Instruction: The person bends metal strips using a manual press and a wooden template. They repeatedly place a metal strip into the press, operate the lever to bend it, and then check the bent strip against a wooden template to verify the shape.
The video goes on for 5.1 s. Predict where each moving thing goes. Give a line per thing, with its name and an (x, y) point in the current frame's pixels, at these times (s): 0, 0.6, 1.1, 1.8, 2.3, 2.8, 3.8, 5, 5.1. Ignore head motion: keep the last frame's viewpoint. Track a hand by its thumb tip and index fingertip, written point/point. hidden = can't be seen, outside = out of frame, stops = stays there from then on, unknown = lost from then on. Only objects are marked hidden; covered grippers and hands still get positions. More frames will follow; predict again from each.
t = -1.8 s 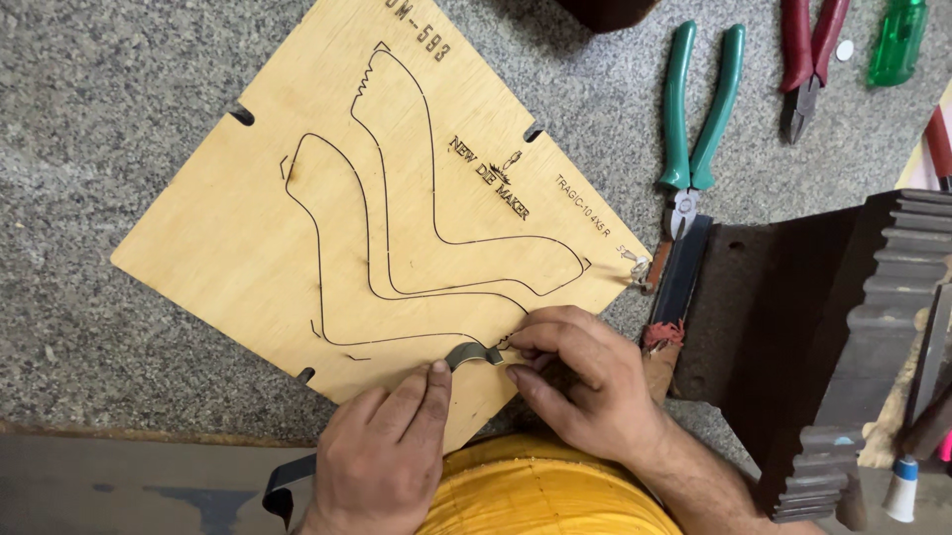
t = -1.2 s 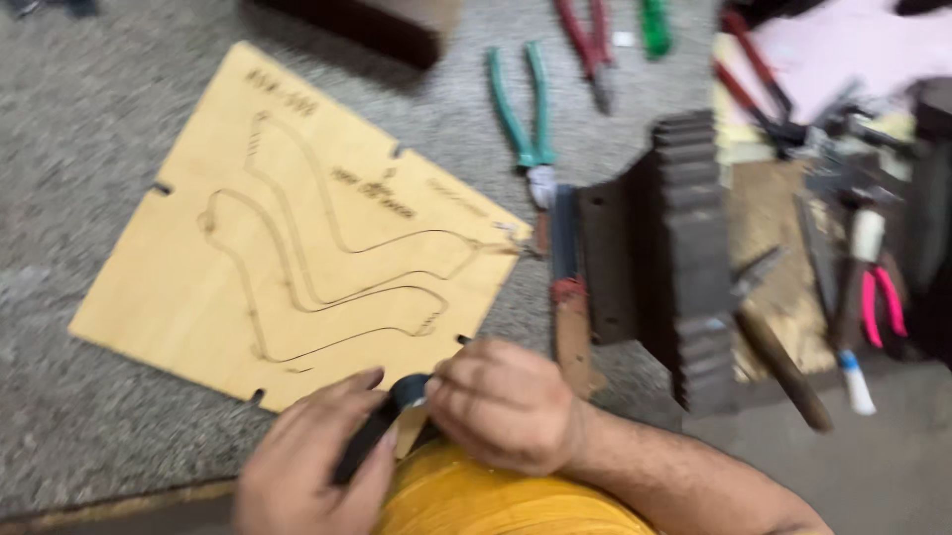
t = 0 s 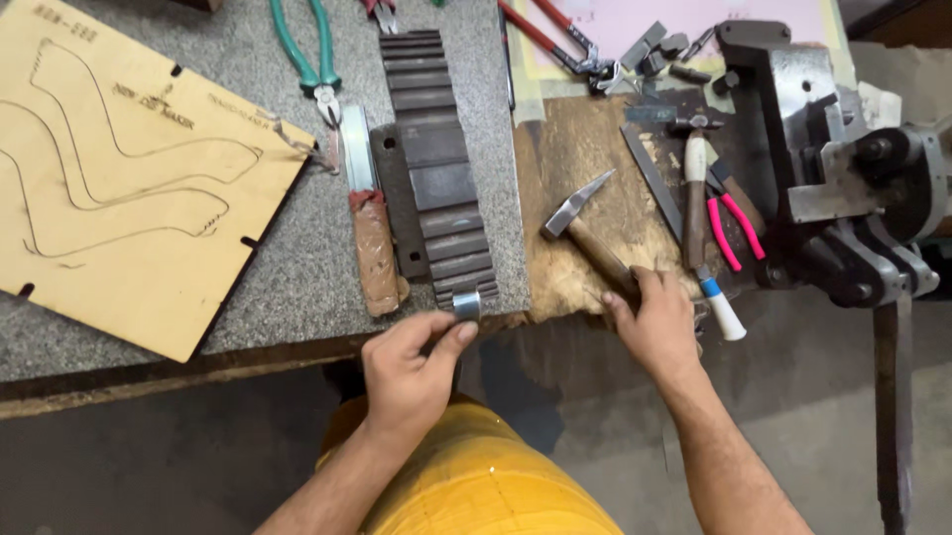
bent steel strip: (466, 309) (484, 287) (504, 283) (508, 278) (506, 286) (509, 286) (514, 293) stops
wooden-handled cross-peen hammer: (607, 265) (704, 345) (628, 454) (647, 464) (621, 447) (611, 444) (617, 464) (628, 447) (626, 444)
left hand: (466, 324)/(450, 319) (483, 304)/(473, 304) (503, 307)/(495, 300) (507, 302)/(495, 300) (508, 305)/(497, 304) (509, 311)/(498, 309) stops
right hand: (608, 290)/(636, 262) (660, 434)/(667, 377) outside/(661, 481) (621, 525)/(614, 481) (610, 528)/(625, 475) outside/(646, 478) outside/(642, 470) (624, 517)/(640, 449) (619, 514)/(649, 449)

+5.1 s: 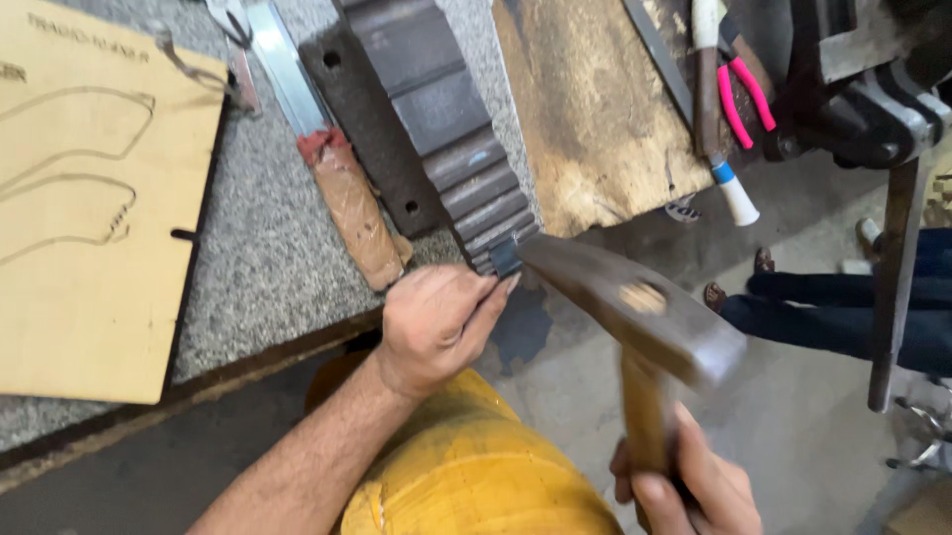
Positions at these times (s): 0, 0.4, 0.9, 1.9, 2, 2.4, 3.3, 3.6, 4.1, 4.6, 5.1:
bent steel strip: (504, 259) (498, 270) (159, 403) outside outside outside outside outside (647, 66) (659, 83) outside
wooden-handled cross-peen hammer: (647, 401) (650, 381) (600, 212) (597, 201) stops
steel press lever: (894, 282) (894, 282) (894, 282) (894, 282) (894, 282) (894, 282) (894, 282) (894, 282) (894, 282) (756, 304) (761, 354)
left hand: (508, 286)/(494, 285) (501, 293)/(485, 299) (125, 427)/(135, 383) outside outside outside outside outside (639, 83)/(630, 56) outside outside
right hand: (647, 472)/(671, 402) (663, 472)/(696, 402) (612, 264)/(628, 217) (57, 272)/outside (64, 268)/(1, 211) (68, 267)/(19, 213) (68, 261)/(22, 205) (224, 300)/(209, 240) (715, 297)/(749, 273) (726, 336)/(746, 341) (768, 383)/(782, 378)

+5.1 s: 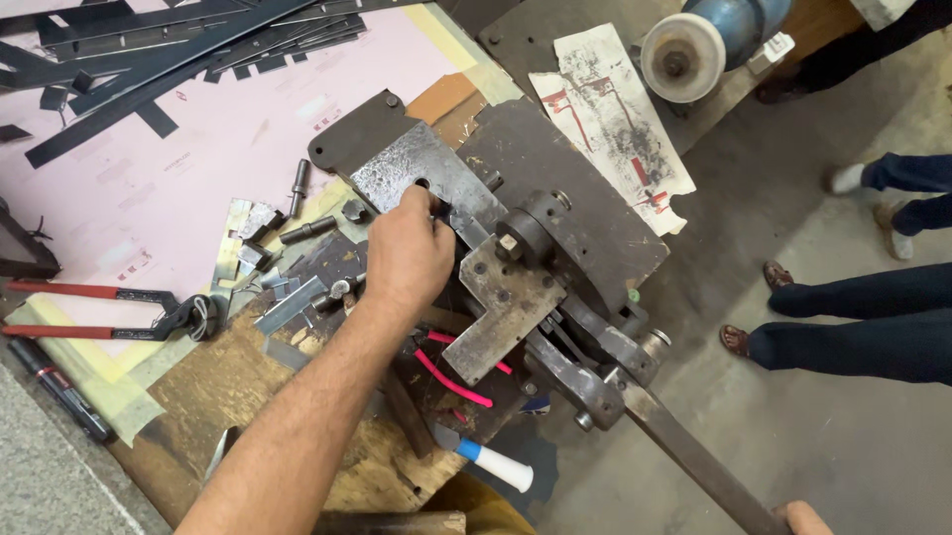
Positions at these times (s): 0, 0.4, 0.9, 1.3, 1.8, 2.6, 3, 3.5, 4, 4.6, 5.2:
bent steel strip: (440, 213) (437, 203) (442, 220) (433, 212) (445, 230) outside outside outside outside outside outside
steel press lever: (714, 473) (711, 471) (710, 484) (688, 458) (668, 472) hidden hidden hidden hidden hidden outside
left hand: (436, 222)/(431, 209) (435, 217)/(430, 202) (435, 224)/(430, 212) (432, 227)/(432, 214) (437, 229)/(441, 213) outside outside outside outside outside outside
right hand: (739, 496)/(757, 479) (718, 500)/(734, 477) (714, 506)/(730, 474) (706, 517)/(717, 491) (681, 516)/(692, 490) outside outside outside outside outside outside

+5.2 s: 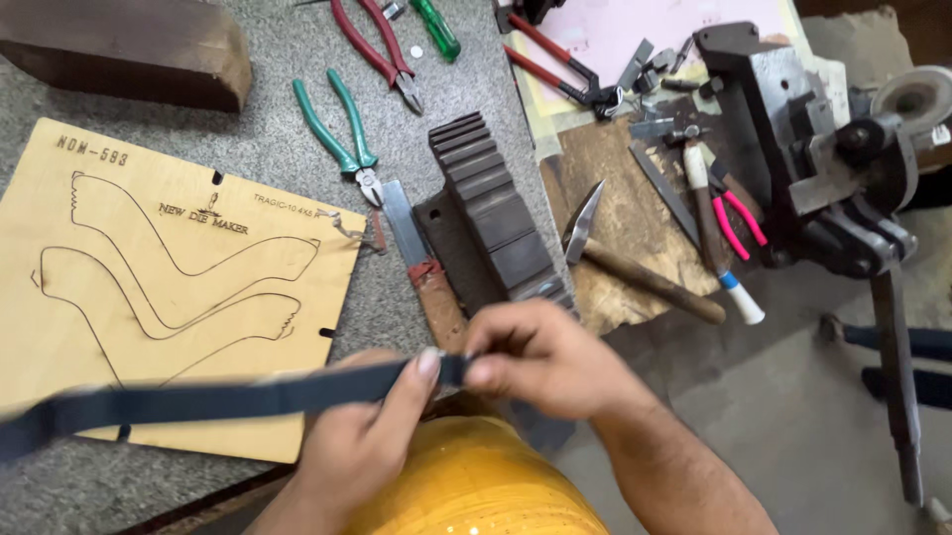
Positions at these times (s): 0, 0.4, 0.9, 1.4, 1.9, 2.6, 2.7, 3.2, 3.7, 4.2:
bent steel strip: (245, 398) (348, 343) (358, 315) (363, 313) (370, 302) (425, 267) (426, 265) (431, 260) (398, 284) (132, 440)
wooden-handled cross-peen hammer: (637, 275) (605, 274) (634, 313) (612, 288) (587, 269) (608, 272) (604, 266) (594, 266) (633, 253) (625, 284)
left hand: (432, 376)/(424, 403) (461, 264)/(452, 296) (466, 260)/(460, 291) (466, 261)/(458, 286) (466, 261)/(458, 283) (501, 244)/(488, 263) (501, 243)/(487, 263) (501, 241)/(485, 261) (501, 252)/(486, 279) (283, 356)/(304, 378)
right hand: (483, 373)/(480, 363) (606, 290)/(612, 254) (620, 319)/(602, 288) (613, 312)/(587, 257) (606, 296)/(572, 231) (611, 301)/(604, 229) (609, 300)/(598, 229) (618, 298)/(586, 229) (621, 276)/(624, 196) (618, 254)/(625, 213)

